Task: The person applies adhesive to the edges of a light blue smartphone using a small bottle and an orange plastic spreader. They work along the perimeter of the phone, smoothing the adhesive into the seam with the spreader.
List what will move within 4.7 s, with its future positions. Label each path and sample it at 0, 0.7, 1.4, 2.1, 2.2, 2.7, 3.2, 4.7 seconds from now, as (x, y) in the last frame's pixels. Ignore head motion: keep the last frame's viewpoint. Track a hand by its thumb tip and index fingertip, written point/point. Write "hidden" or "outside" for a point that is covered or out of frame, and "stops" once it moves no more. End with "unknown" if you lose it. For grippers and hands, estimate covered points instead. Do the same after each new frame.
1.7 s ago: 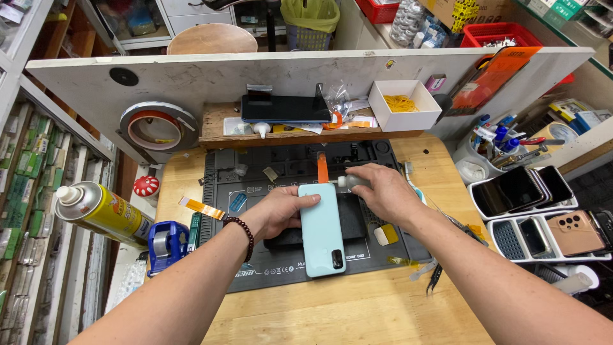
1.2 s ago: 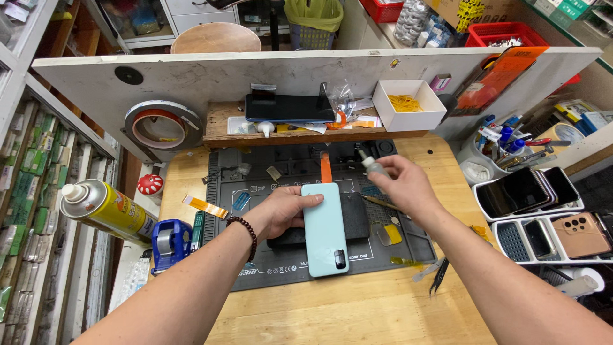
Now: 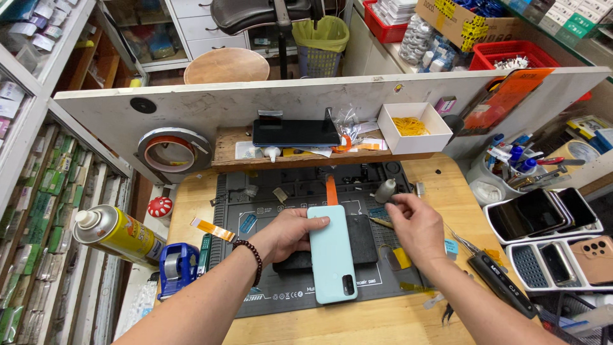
light blue smartphone: (332, 254) (318, 241) (323, 232) (325, 230) (325, 230) (324, 231) (325, 232) (339, 229)
orange plastic spreader: (331, 191) (362, 224) (364, 222) (365, 223) (365, 222) (365, 220) (365, 214) (373, 208)
left hand: (328, 220)/(330, 223) (344, 227)/(345, 202) (351, 251)/(336, 214) (353, 252)/(337, 213) (352, 252)/(336, 214) (354, 250)/(334, 215) (338, 255)/(323, 219) (326, 280)/(328, 213)
right hand: (387, 208)/(394, 200) (365, 214)/(360, 208) (364, 222)/(363, 221) (363, 222)/(361, 222) (363, 223)/(362, 223) (365, 225)/(364, 224) (365, 215)/(362, 215) (374, 208)/(373, 205)

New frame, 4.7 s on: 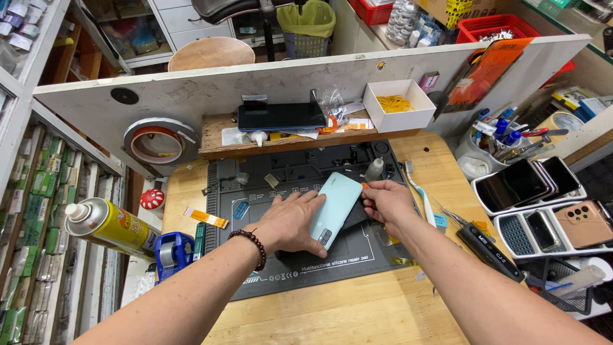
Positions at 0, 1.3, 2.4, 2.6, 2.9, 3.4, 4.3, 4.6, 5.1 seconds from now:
left hand: (321, 261)/(321, 196) (323, 262)/(322, 195) (322, 262)/(322, 196) (322, 263)/(322, 196) (322, 261)/(323, 195) (322, 261)/(323, 195) (322, 261)/(323, 195) (324, 261)/(323, 197) (348, 204)/(330, 179)
right hand: (366, 189)/(365, 187) (363, 193)/(362, 190) (363, 194)/(361, 197) (364, 195)/(361, 198) (366, 195)/(364, 198) (367, 195)/(363, 196) (364, 195)/(362, 200) (364, 194)/(364, 199) (365, 209)/(370, 216)

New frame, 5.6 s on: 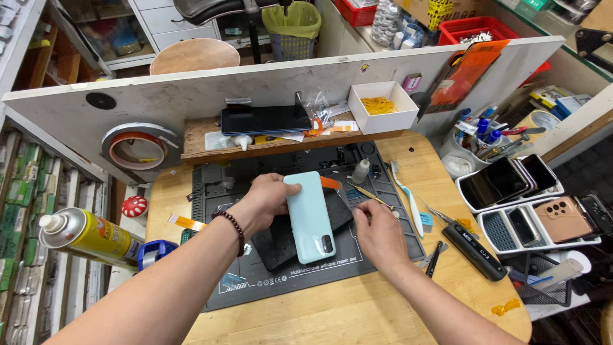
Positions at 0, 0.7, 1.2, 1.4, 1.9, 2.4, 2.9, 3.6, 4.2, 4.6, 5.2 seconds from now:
light blue smartphone: (309, 218) (311, 213) (316, 219) (316, 220) (315, 221) (319, 219) (319, 219) (318, 219) (318, 227) stops
small translucent bottle: (360, 172) (360, 172) (360, 172) (360, 172) (352, 174) (319, 198) (317, 199) (369, 166) (373, 167) (371, 174) (369, 174)
orange plastic spreader: (330, 183) (292, 174) (287, 185) (285, 188) (284, 189) (287, 187) (287, 187) (286, 188) (292, 189) (291, 191) (289, 198)
black rectangular pad: (300, 229) (300, 229) (300, 229) (300, 229) (300, 229) (300, 229) (300, 229) (300, 229) (311, 242) stops
left hand: (299, 187)/(296, 187) (279, 207)/(290, 199) (292, 211)/(294, 206) (293, 213)/(295, 208) (291, 213)/(296, 212) (296, 209)/(300, 208) (295, 209)/(300, 208) (296, 211)/(299, 209) (296, 211)/(298, 212) (296, 213)/(297, 214) (301, 212)/(301, 210)
right hand: (355, 208)/(360, 209) (359, 205)/(365, 197) (366, 180)/(377, 171) (361, 178)/(375, 154) (345, 182)/(349, 162) (319, 207)/(312, 188) (319, 207)/(312, 188) (370, 173)/(365, 157) (371, 175)/(375, 160) (372, 187)/(378, 156) (293, 200)/(288, 193)

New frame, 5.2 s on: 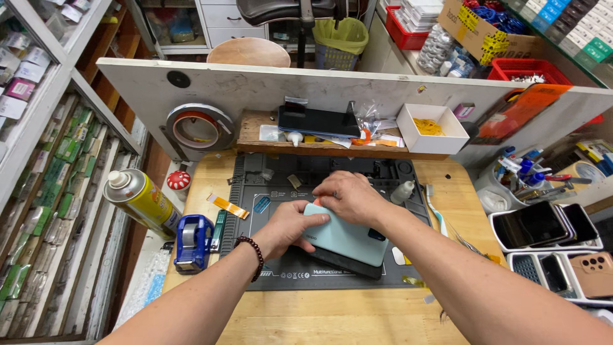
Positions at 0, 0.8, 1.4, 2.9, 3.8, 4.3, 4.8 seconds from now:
light blue smartphone: (345, 235) (345, 234) (346, 233) (333, 234) (329, 232) stops
orange plastic spreader: (318, 201) (325, 197) (329, 197) (344, 194) stops
left hand: (327, 216)/(327, 215) (327, 217)/(326, 214) (329, 215)/(326, 215) (327, 204)/(321, 201) stops
right hand: (322, 203)/(318, 196) (322, 204)/(319, 202) (326, 203)/(324, 200) (346, 194)/(344, 192) (343, 193)/(341, 192) (339, 195)/(338, 194) (339, 197)/(338, 195)

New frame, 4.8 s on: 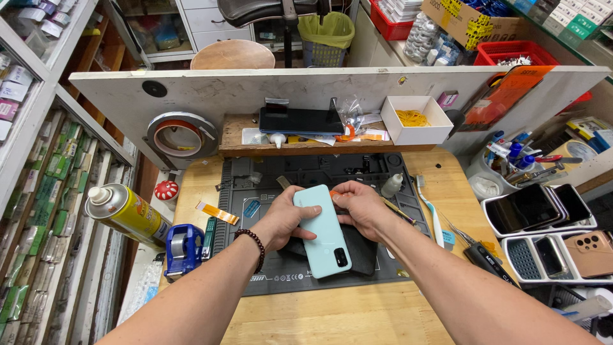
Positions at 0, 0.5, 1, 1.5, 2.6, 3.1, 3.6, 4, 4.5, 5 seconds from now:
light blue smartphone: (323, 231) (323, 232) (324, 231) (322, 232) (322, 233) (322, 232) (322, 233) (321, 232) (320, 228) (318, 219)
orange plastic spreader: (334, 194) (334, 194) (333, 194) (333, 195) (334, 199) (335, 200) (343, 204) (343, 205) (345, 202) (348, 198)
right hand: (332, 194)/(330, 193) (333, 195)/(331, 193) (334, 192)/(330, 196) (332, 195)/(330, 197) (335, 199)/(331, 200) (335, 199)/(331, 201) (346, 195)/(352, 187) (337, 227)/(340, 227) (329, 234)/(332, 234) (328, 225)/(331, 230)

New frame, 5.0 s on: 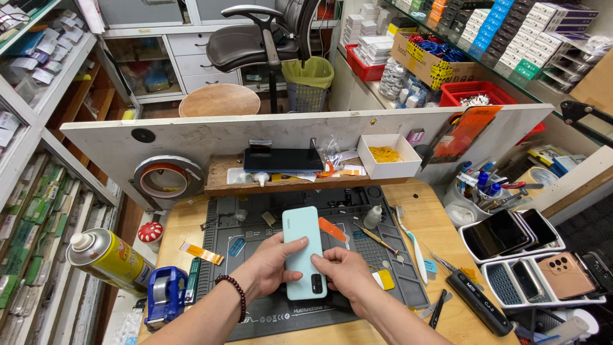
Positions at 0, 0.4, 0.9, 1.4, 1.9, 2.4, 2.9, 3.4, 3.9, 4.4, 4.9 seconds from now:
orange plastic spreader: (333, 230) (329, 228) (327, 223) (329, 227) (328, 226) (328, 227) (328, 227) (323, 222) stops
black rectangular pad: (310, 276) (312, 274) (315, 265) stops
right hand: (315, 259)/(318, 264) (327, 312)/(330, 270) (323, 302)/(326, 261) (324, 301)/(327, 265) (323, 301)/(327, 266) (323, 301)/(327, 266) (341, 245)/(348, 238) (329, 221)/(330, 210) (325, 225)/(324, 224) (324, 221)/(321, 219) (320, 221)/(319, 219)

